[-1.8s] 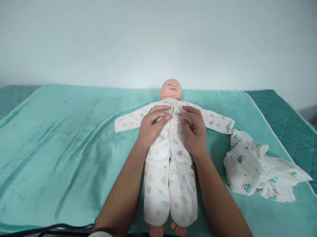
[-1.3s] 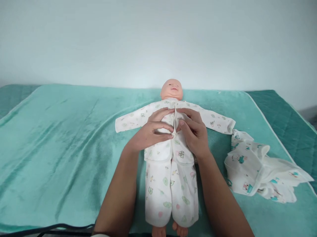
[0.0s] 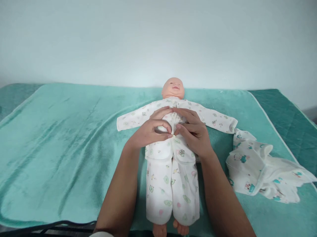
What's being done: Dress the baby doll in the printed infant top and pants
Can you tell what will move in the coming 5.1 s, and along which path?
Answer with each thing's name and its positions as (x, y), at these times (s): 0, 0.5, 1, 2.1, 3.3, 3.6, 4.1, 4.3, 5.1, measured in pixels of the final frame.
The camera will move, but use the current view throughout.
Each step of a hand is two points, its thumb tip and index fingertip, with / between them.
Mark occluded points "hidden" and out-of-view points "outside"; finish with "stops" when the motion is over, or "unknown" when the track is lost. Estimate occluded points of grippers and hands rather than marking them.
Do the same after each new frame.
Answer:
baby doll: (172, 134) (172, 134) (172, 134) (172, 134) (172, 134) (172, 134) (172, 134) (171, 134) (180, 132)
white infant top with green and pink print: (173, 128) (174, 128) (178, 127) (184, 127) (197, 130) (201, 131) (203, 132) (201, 121) (155, 131)
left hand: (173, 136)/(171, 137) (175, 136)/(175, 133) (156, 113)/(155, 115) (155, 110)/(158, 108) (151, 113)/(162, 102) (148, 113)/(154, 106) (146, 117)/(150, 107) (146, 117)/(149, 108) (142, 119)/(143, 114)
right hand: (178, 125)/(173, 135) (175, 126)/(177, 134) (172, 131)/(173, 122) (185, 119)/(186, 112) (194, 115)/(187, 104) (196, 114)/(194, 109) (195, 110)/(191, 99) (159, 114)/(153, 107) (162, 109)/(158, 108)

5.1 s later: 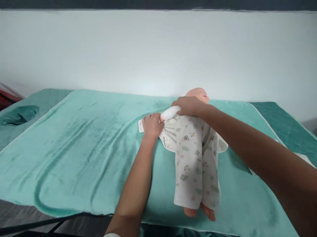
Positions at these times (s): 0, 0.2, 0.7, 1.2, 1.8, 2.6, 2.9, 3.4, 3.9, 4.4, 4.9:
baby doll: (195, 132) (199, 133) (193, 133) (189, 131) (188, 130) (182, 129) (178, 127) (180, 128) (185, 128) (188, 128) (188, 128)
white infant top with green and pink print: (172, 132) (173, 132) (169, 134) (167, 132) (213, 131) (217, 132) (213, 131) (215, 130) (218, 133) stops
left hand: (161, 122)/(162, 117) (161, 121)/(159, 118) (164, 121)/(162, 117) (159, 120)/(156, 115) (211, 119)/(210, 117) (207, 120)/(208, 118) (198, 114)/(201, 111) (200, 112)/(202, 109) (211, 117)/(209, 114) (176, 111)/(176, 107) (185, 117)/(181, 116)
right hand: (180, 113)/(176, 112) (184, 110)/(180, 109) (171, 116)/(168, 113) (206, 116)/(202, 112) (217, 117)/(215, 115) (220, 116)/(216, 117) (222, 116)/(218, 116) (224, 116)/(221, 110) (215, 116)/(212, 107) (201, 117)/(196, 113) (191, 117)/(191, 111)

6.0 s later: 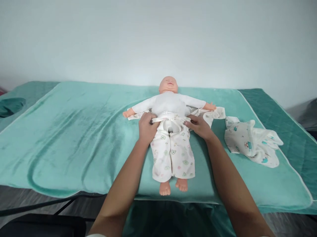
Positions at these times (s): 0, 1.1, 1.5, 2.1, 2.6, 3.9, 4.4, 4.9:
white infant pants with green and pink print: (172, 147) (171, 140) (172, 143) (172, 147) (174, 153) hidden hidden hidden
left hand: (158, 119)/(156, 123) (162, 123)/(158, 124) (160, 127)/(158, 128) (162, 142)/(158, 145) (174, 184)/(167, 151) unknown
right hand: (184, 122)/(189, 125) (183, 121)/(184, 120) (183, 129)/(188, 131) (178, 151)/(183, 139) (181, 181)/(184, 151) unknown

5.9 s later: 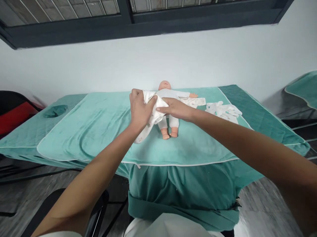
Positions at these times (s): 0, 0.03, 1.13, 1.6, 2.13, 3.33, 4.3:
baby doll: (167, 105) (167, 105) (166, 100) (136, 94) (120, 98) stops
white infant top with green and pink print: (188, 103) (188, 103) (188, 103) (188, 103) (188, 103) (179, 112) (168, 108)
white infant pants with green and pink print: (151, 113) (151, 114) (145, 129) (145, 129) (145, 129) (163, 115) (164, 111)
left hand: (155, 98)/(149, 99) (154, 99)/(149, 100) (161, 95)/(165, 101) (129, 91)/(135, 96) (113, 98)/(119, 104) (159, 103)/(158, 97) (164, 114)/(151, 94)
right hand: (155, 111)/(155, 109) (155, 112)/(155, 111) (165, 86)/(170, 88) (140, 83)/(145, 83) (127, 86)/(132, 86) (179, 101)/(178, 100) (165, 91)/(153, 96)

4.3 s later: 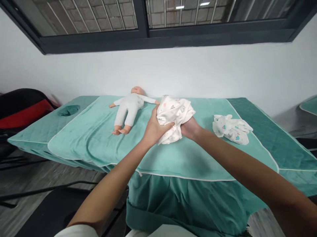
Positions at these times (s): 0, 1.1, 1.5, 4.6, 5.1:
white infant top with green and pink print: (175, 118) (92, 189) (45, 229) hidden (99, 176)
white infant pants with green and pink print: (171, 121) (70, 213) outside hidden (98, 176)
right hand: (175, 104)/(163, 107) (175, 136)/(173, 134) (174, 136)/(173, 133) (175, 136)/(172, 134) (187, 145)/(183, 141)

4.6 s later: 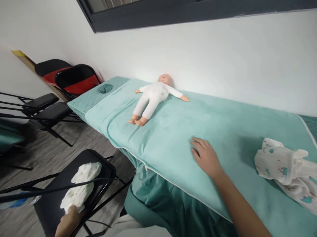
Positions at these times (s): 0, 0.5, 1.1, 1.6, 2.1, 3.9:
white infant garment with teal print: (290, 171) (290, 171) (286, 166) (232, 151) (222, 148) (213, 165)
right hand: (193, 149)/(190, 144) (205, 168)/(201, 161) (268, 165)/(272, 166) (212, 144)/(207, 136) (227, 149)/(228, 148) (224, 177)/(219, 184)

